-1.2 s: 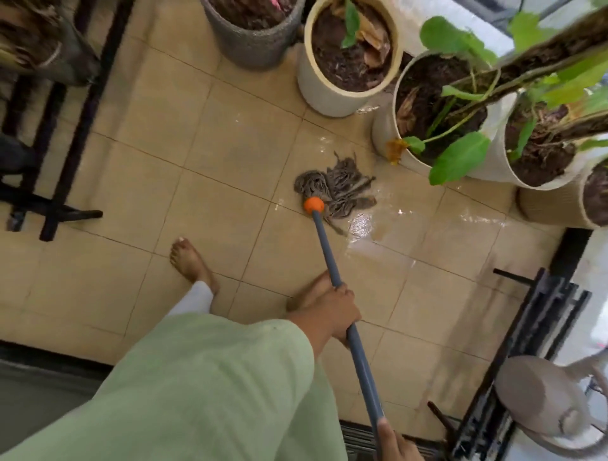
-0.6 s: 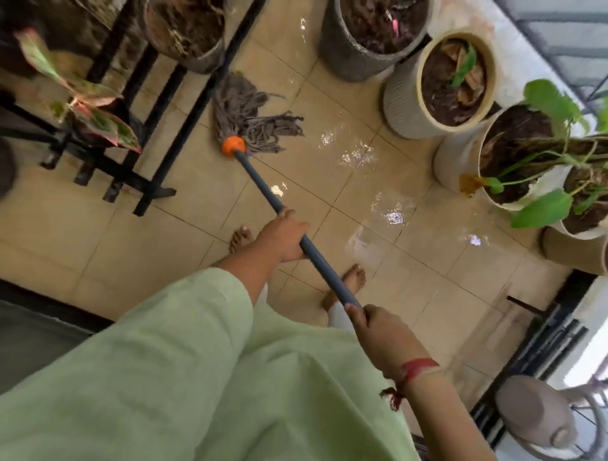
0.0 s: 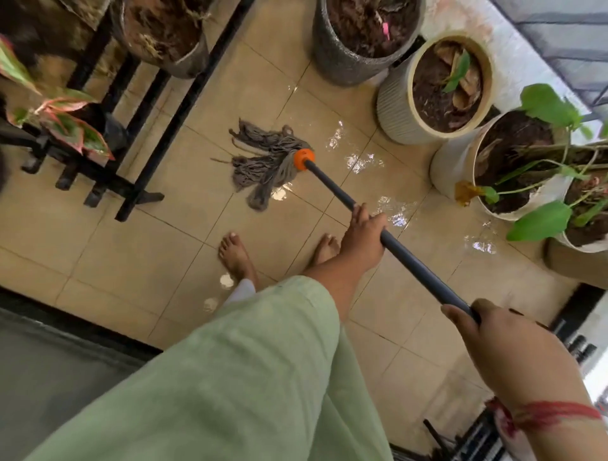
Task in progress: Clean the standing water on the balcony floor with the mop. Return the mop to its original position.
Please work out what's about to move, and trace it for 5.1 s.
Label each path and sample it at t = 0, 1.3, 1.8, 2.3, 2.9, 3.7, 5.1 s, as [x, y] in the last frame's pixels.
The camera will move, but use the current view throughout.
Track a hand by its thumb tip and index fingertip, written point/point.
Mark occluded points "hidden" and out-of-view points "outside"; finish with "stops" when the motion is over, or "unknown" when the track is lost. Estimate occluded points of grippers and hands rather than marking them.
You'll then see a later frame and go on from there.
string mop with grey and orange handle: [350, 204] [204, 223] [250, 224] [244, 223] [200, 268] [0, 346] outside
left hand: [377, 237]/[387, 228] [258, 257]/[256, 248] [303, 249]/[304, 236] [286, 245]/[283, 229] [261, 281]/[254, 271] [72, 332]/[66, 333] outside
right hand: [446, 295]/[469, 324] [296, 307]/[313, 332] [368, 301]/[399, 312] [283, 240]/[285, 233] [242, 287]/[253, 295] [41, 344]/[46, 353] unknown

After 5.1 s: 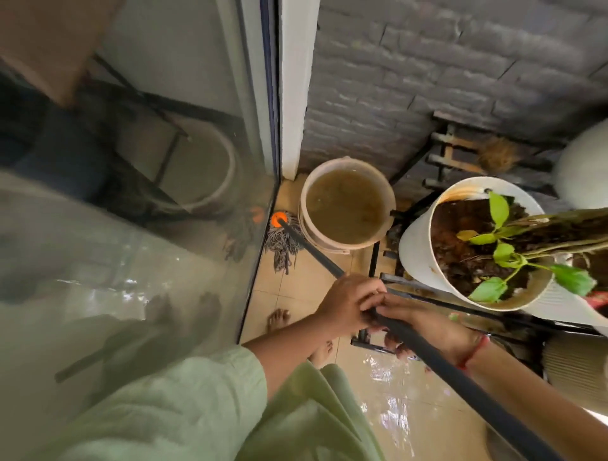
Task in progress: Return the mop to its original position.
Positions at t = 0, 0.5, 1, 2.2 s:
string mop with grey and orange handle: [333, 268] [356, 232] [366, 138] [314, 22]
left hand: [379, 322]/[379, 302] [379, 234]/[384, 212] [365, 163]/[365, 135] [352, 57]/[320, 16]
right hand: [371, 305]/[359, 307] [361, 242]/[355, 230] [345, 134]/[353, 129] outside

